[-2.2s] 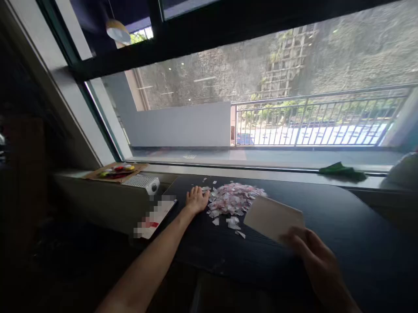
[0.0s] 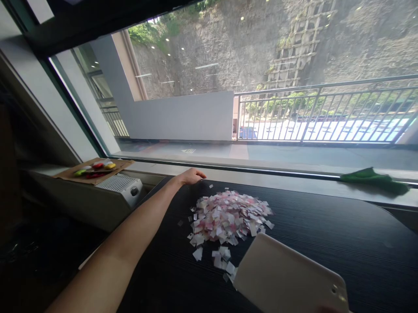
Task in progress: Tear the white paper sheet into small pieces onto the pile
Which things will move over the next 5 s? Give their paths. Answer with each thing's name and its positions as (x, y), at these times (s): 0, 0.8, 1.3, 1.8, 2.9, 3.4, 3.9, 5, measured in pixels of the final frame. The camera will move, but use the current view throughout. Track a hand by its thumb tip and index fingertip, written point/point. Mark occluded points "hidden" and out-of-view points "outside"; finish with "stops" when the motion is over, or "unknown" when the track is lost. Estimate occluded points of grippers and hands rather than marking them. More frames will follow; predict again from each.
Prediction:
beige plastic scraper: hidden hidden (345, 275) (283, 260) (297, 268) (362, 312) outside (290, 272)
left hand: (204, 182)/(207, 183) (232, 201)/(235, 196) (276, 220)/(270, 208) (205, 214)/(209, 203) (173, 253)/(179, 242) (174, 253)/(179, 244) (174, 254)/(178, 245) (175, 256)/(179, 244)

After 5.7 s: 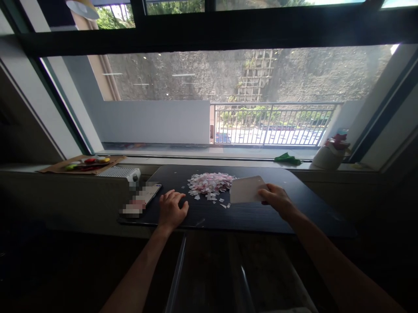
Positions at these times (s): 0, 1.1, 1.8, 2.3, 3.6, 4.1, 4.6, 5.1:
beige plastic scraper: (248, 190) (264, 201) (267, 203) (266, 206) (266, 209) (241, 199) (239, 198) (264, 207)
right hand: (257, 192)/(255, 190) (276, 203)/(273, 201) (279, 206)/(276, 204) (278, 208)/(276, 205) (279, 210)/(275, 207) (254, 201)/(253, 199) (252, 199)/(250, 198) (276, 207)/(273, 205)

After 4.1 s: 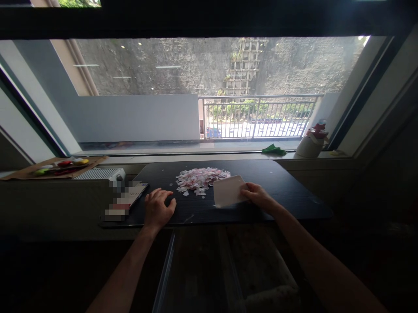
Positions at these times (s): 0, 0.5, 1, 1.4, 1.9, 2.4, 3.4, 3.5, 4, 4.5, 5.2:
beige plastic scraper: (229, 191) (227, 191) (251, 197) (253, 200) (220, 183) (219, 187) (219, 186) (217, 187) (217, 187) (218, 187) (214, 188)
left hand: (173, 198)/(173, 194) (173, 198)/(173, 195) (173, 199)/(173, 195) (173, 199)/(173, 195) (173, 199)/(175, 195) (174, 199)/(175, 195) (174, 199)/(175, 195) (174, 199)/(175, 195) (182, 201)/(186, 199) (190, 210)/(194, 205) (192, 211)/(196, 204)
right hand: (242, 192)/(241, 190) (240, 191)/(238, 189) (262, 196)/(260, 195) (262, 200)/(260, 197) (231, 188)/(231, 188) (230, 190)/(230, 189) (229, 190)/(228, 190) (227, 191)/(227, 190) (227, 190)/(227, 189) (229, 190)/(228, 189) (223, 192)/(223, 190)

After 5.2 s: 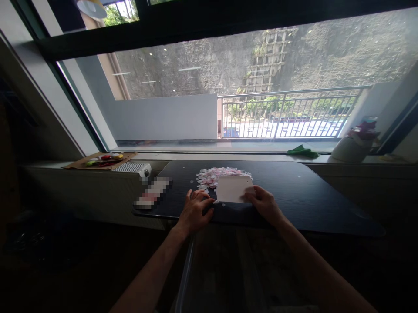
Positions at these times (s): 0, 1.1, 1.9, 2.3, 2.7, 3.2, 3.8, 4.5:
beige plastic scraper: (234, 189) (236, 194) (234, 198) (233, 201) (230, 196) (228, 197) (227, 201) (242, 190)
left hand: (212, 210)/(216, 203) (197, 198)/(198, 195) stops
right hand: (244, 194)/(244, 192) (247, 196)/(246, 195) (246, 199)/(244, 198) (245, 201)/(243, 201) (240, 199)/(240, 198) (238, 200)/(238, 199) (238, 202)/(237, 201) (254, 194)/(252, 191)

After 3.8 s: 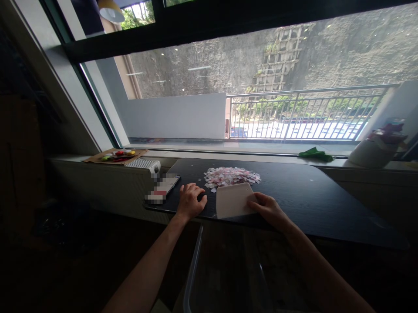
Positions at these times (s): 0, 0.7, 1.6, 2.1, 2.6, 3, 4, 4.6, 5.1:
beige plastic scraper: (234, 201) (250, 191) (245, 197) (245, 196) (244, 189) (252, 190) (248, 188) (270, 193) (284, 195)
right hand: (246, 203)/(245, 201) (262, 195)/(261, 193) (257, 198)/(254, 198) (257, 198)/(254, 197) (256, 194)/(255, 193) (263, 194)/(261, 192) (260, 194)/(258, 192) (285, 197)/(281, 196) (296, 200)/(294, 198)

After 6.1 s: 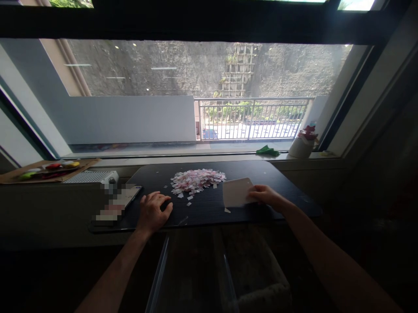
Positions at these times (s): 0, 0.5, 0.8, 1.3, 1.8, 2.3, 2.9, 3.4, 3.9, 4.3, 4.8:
beige plastic scraper: (238, 192) (239, 201) (239, 197) (206, 188) (204, 197) (202, 202) (206, 187) (212, 188) (212, 189) (212, 192) (231, 189)
right hand: (248, 194)/(247, 193) (250, 200)/(248, 199) (249, 197)/(247, 196) (215, 192)/(215, 191) (214, 198)/(213, 198) (211, 202)/(209, 201) (215, 192)/(215, 191) (221, 191)/(221, 190) (223, 191)/(222, 190) (223, 192)/(221, 192) (239, 192)/(237, 191)

